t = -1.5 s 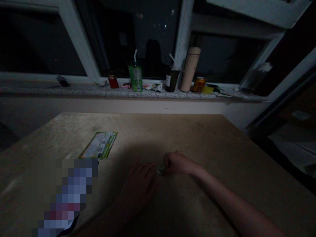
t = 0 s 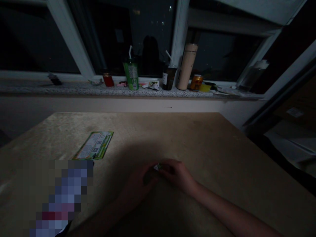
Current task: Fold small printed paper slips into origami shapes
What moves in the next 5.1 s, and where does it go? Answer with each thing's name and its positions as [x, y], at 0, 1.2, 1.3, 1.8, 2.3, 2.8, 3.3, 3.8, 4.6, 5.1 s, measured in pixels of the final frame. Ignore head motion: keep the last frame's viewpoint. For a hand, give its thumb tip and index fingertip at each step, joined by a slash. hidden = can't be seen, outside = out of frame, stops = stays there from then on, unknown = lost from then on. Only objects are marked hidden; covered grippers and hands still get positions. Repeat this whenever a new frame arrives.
small folded printed paper: [157, 167] [158, 169] [158, 169] [156, 174] [157, 170] [155, 170] [156, 170] [156, 176] [158, 178] [159, 181]
left hand: [155, 178]/[157, 164] [157, 176]/[160, 166] [156, 176]/[159, 165] [153, 174]/[155, 164] [154, 170]/[156, 165] [159, 173]/[160, 171] [159, 178]/[159, 170] [160, 184]/[160, 178] [161, 186]/[160, 194] [162, 186]/[161, 195]
right hand: [160, 172]/[158, 168] [158, 173]/[157, 170] [158, 173]/[157, 169] [159, 173]/[155, 169] [160, 174]/[154, 167] [163, 176]/[154, 170] [163, 171]/[159, 170] [158, 176]/[164, 181] [157, 180]/[163, 186] [156, 176]/[160, 189]

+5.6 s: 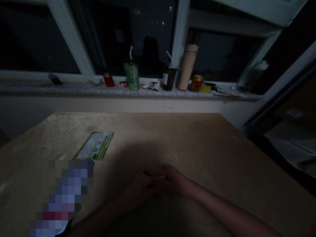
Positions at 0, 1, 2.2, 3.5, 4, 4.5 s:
small folded printed paper: [161, 178] [159, 176] [156, 171] [159, 175] [157, 175] [156, 175]
left hand: [162, 189]/[164, 196] [161, 179]/[159, 193] [157, 177]/[155, 191] [157, 175]/[153, 186] [157, 179]/[155, 187] [155, 178]/[159, 180]
right hand: [152, 180]/[153, 189] [158, 170]/[164, 181] [158, 171]/[164, 182] [159, 169]/[163, 179] stops

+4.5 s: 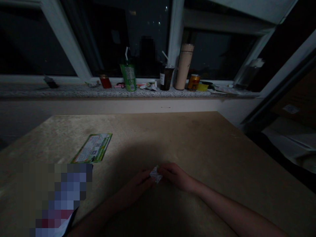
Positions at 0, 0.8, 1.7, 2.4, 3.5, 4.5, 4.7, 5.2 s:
small folded printed paper: [156, 175] [157, 178] [156, 179] [157, 182] [159, 183] [158, 182] [158, 181] [158, 184]
left hand: [155, 179]/[158, 181] [157, 173]/[158, 179] [156, 182]/[158, 175] [161, 189]/[160, 192] [158, 178]/[156, 187] [155, 176]/[157, 184] [154, 176]/[157, 181] [159, 182]/[159, 186]
right hand: [157, 170]/[162, 178] [156, 177]/[158, 184] [155, 179]/[160, 185] [156, 175]/[160, 183] [156, 182]/[159, 188] [157, 180]/[159, 189] [157, 178]/[159, 190] [156, 180]/[162, 189]

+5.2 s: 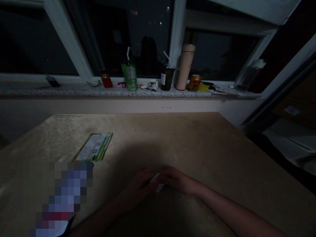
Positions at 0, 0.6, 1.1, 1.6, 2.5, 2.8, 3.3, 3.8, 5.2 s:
small folded printed paper: [158, 184] [160, 186] [158, 182] [158, 181] [157, 178] [157, 176] [156, 175] [156, 168] [153, 170]
left hand: [159, 181]/[159, 186] [160, 181]/[161, 188] [154, 176]/[159, 179] [154, 175]/[157, 178] [153, 172]/[155, 178] [154, 171]/[155, 175] [154, 172]/[156, 173] [148, 165]/[150, 166] [154, 174]/[151, 169]
right hand: [156, 179]/[162, 189] [157, 181]/[160, 190] [156, 177]/[162, 186] [157, 175]/[162, 185] [158, 172]/[163, 182] [157, 172]/[163, 181] [157, 174]/[155, 173] [161, 164]/[161, 164] [161, 166]/[165, 169]

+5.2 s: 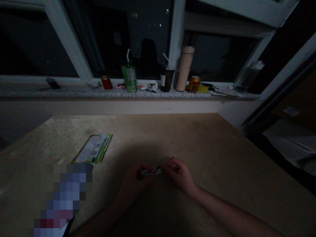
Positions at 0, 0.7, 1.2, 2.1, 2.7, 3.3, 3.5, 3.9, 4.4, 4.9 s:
left hand: [154, 175]/[151, 170] [151, 173]/[151, 165] [153, 174]/[153, 164] [157, 175]/[157, 181] [154, 169]/[156, 174] [149, 165]/[155, 174] [154, 171]/[156, 175] [155, 176]/[155, 180] [158, 177]/[158, 183] [156, 174]/[156, 183]
right hand: [161, 167]/[165, 171] [162, 169]/[165, 170] [156, 176]/[161, 181] [156, 176]/[161, 178] [157, 169]/[162, 175] [159, 168]/[163, 174] [159, 168]/[163, 173] [156, 175]/[158, 173] [157, 173]/[160, 179] [163, 165]/[166, 180]

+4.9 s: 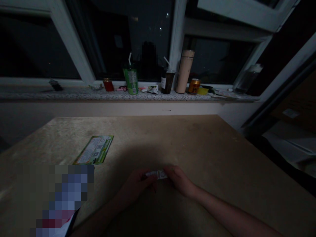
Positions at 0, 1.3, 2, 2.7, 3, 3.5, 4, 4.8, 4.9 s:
small folded printed paper: [157, 174] [159, 170] [156, 166] [155, 171] [155, 169] [155, 168] [158, 158] [158, 148] [158, 145]
left hand: [157, 175]/[157, 184] [149, 165]/[152, 175] [145, 162]/[152, 167] [148, 164]/[154, 166] [148, 163]/[155, 167] [146, 162]/[155, 165] [150, 166]/[153, 158] [152, 160]/[153, 148] [153, 156]/[153, 145]
right hand: [164, 166]/[167, 182] [158, 174]/[161, 177] [168, 160]/[162, 171] [163, 165]/[159, 166] [166, 162]/[162, 165] [165, 163]/[163, 165] [167, 157]/[164, 159] [165, 143]/[163, 150] [164, 141]/[162, 145]

